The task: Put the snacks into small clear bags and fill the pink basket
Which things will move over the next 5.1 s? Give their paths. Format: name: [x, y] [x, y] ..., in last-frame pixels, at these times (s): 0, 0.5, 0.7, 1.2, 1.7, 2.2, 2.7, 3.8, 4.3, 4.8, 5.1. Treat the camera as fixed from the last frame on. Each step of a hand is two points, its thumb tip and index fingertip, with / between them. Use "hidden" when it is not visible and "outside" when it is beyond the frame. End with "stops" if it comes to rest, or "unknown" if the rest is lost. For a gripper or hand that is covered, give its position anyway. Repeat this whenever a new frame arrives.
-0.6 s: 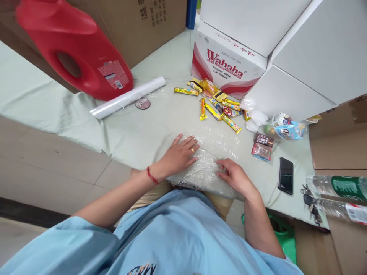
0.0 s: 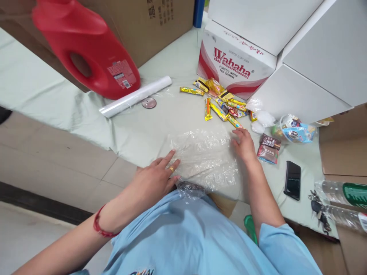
golden yellow cake packet: [215, 86] [215, 86] [215, 86] [215, 86] [218, 93] [211, 154] [208, 155] [200, 146] [206, 149] stops
right hand: [234, 140]/[231, 133] [214, 189]/[209, 174] [236, 174]/[232, 166] [223, 100]/[224, 96] [224, 102]/[225, 99] [218, 163]/[217, 162] [220, 148]/[216, 152] [204, 153]/[205, 140] [209, 189]/[206, 176] [222, 183]/[213, 180] [228, 180]/[221, 177]

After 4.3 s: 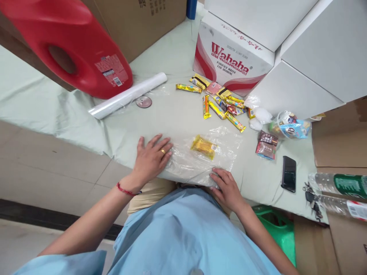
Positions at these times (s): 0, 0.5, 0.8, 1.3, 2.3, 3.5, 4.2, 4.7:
clear plastic wrap sheet: [204, 155] [206, 157] [206, 154] [206, 157] [208, 155] [204, 141] stops
golden yellow cake packet: [204, 147] [204, 147] [204, 147] [204, 147] [204, 147] [204, 147] [211, 150] [210, 150]
left hand: [171, 152]/[175, 145] [186, 164]/[195, 163] [179, 147]/[182, 138] [172, 158]/[183, 148] [185, 164]/[187, 152] [179, 137]/[179, 140] [210, 160]/[219, 151] [208, 156]/[214, 148]
right hand: [211, 188]/[208, 175] [223, 182]/[215, 179] [230, 178]/[222, 176] [230, 149]/[226, 149] [215, 182]/[217, 166] [225, 141]/[225, 144] [222, 143]/[224, 147] [217, 128]/[216, 120]

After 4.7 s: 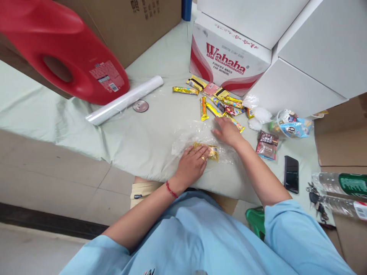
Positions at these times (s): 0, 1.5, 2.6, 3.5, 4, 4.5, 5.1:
clear plastic wrap sheet: [204, 145] [192, 154] [210, 153] [195, 148] [214, 154] [240, 150] [252, 143]
golden yellow cake packet: [209, 152] [195, 155] [207, 151] [194, 147] [216, 155] [241, 151] [253, 144]
left hand: [206, 159]/[212, 151] [176, 144]/[175, 135] [206, 167]/[211, 152] [197, 182]/[205, 172] [199, 164]/[199, 156] [192, 162]/[194, 161] [175, 156]/[179, 154]
right hand: [215, 130]/[214, 121] [206, 164]/[199, 165] [220, 161]/[222, 159] [190, 151]/[197, 141] [226, 149]/[221, 144] [247, 145]/[243, 142] [261, 127]/[258, 125]

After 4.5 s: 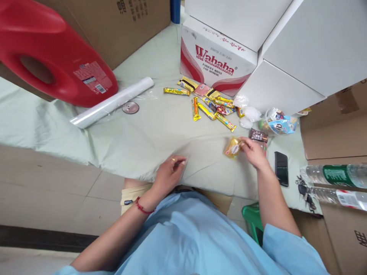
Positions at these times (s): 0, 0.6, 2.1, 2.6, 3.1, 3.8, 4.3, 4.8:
clear plastic wrap sheet: [232, 148] [243, 140] stops
golden yellow cake packet: [232, 148] [242, 141] stops
clear plastic wrap sheet: [252, 114] [251, 113] [198, 154] [199, 151] [189, 165] [182, 168] [188, 154] [190, 161]
small folded clear plastic piece: [245, 122] [245, 122] [193, 135] [198, 136] [198, 135] [235, 119] stops
left hand: [185, 162]/[187, 161] [168, 157]/[172, 154] [195, 145]/[192, 145] [192, 153]/[185, 146] [184, 165]/[187, 150] [178, 164]/[189, 154] [177, 147]/[174, 155] [179, 152]/[174, 157]
right hand: [239, 143]/[235, 140] [251, 125]/[248, 123] [208, 154]/[207, 155] [203, 151]/[204, 151] [202, 147]/[200, 144] [222, 137]/[224, 127] [206, 147]/[208, 148] [209, 146]/[210, 146]

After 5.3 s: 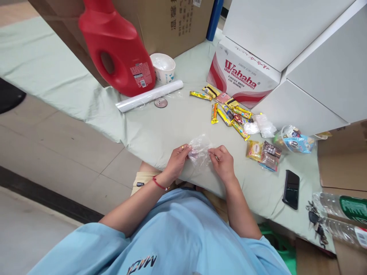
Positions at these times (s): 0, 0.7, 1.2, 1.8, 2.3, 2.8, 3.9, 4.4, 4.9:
clear plastic wrap sheet: [200, 153] [202, 151] [199, 157] [211, 152] [213, 152] [218, 149] [232, 153] [228, 155] [225, 151]
left hand: [194, 146]/[190, 154] [197, 152]/[196, 155] [196, 149]/[194, 156] [184, 138]/[180, 140] [191, 140]/[185, 143] unknown
right hand: [210, 153]/[208, 149] [200, 154]/[197, 153] [202, 155]/[200, 156] [235, 169]/[233, 167] [233, 159]/[232, 163] [217, 177]/[214, 176] [211, 177]/[204, 172] [242, 163]/[231, 169] [220, 163]/[219, 162]

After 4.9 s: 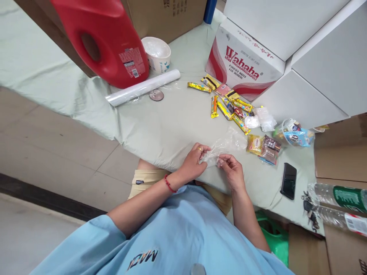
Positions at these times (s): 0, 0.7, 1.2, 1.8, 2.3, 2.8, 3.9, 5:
clear plastic wrap sheet: [227, 147] [215, 153] [211, 144] [212, 149] [212, 148] [212, 155] [210, 151] [211, 152]
yellow printed snack packet: [243, 105] [243, 105] [243, 105] [243, 105] [243, 105] [243, 105] [243, 105] [235, 103]
left hand: [203, 162]/[210, 152] [200, 143]/[200, 144] [183, 140]/[183, 136] [199, 145]/[201, 132] [203, 141]/[209, 133] [207, 144]/[205, 138] [202, 143]/[206, 146] [203, 143]/[206, 129]
right hand: [221, 158]/[220, 157] [228, 160]/[228, 162] [238, 160]/[240, 161] [227, 152]/[229, 142] [218, 153]/[216, 145] [223, 154]/[222, 147] [215, 148]/[219, 135] [231, 106]/[231, 104]

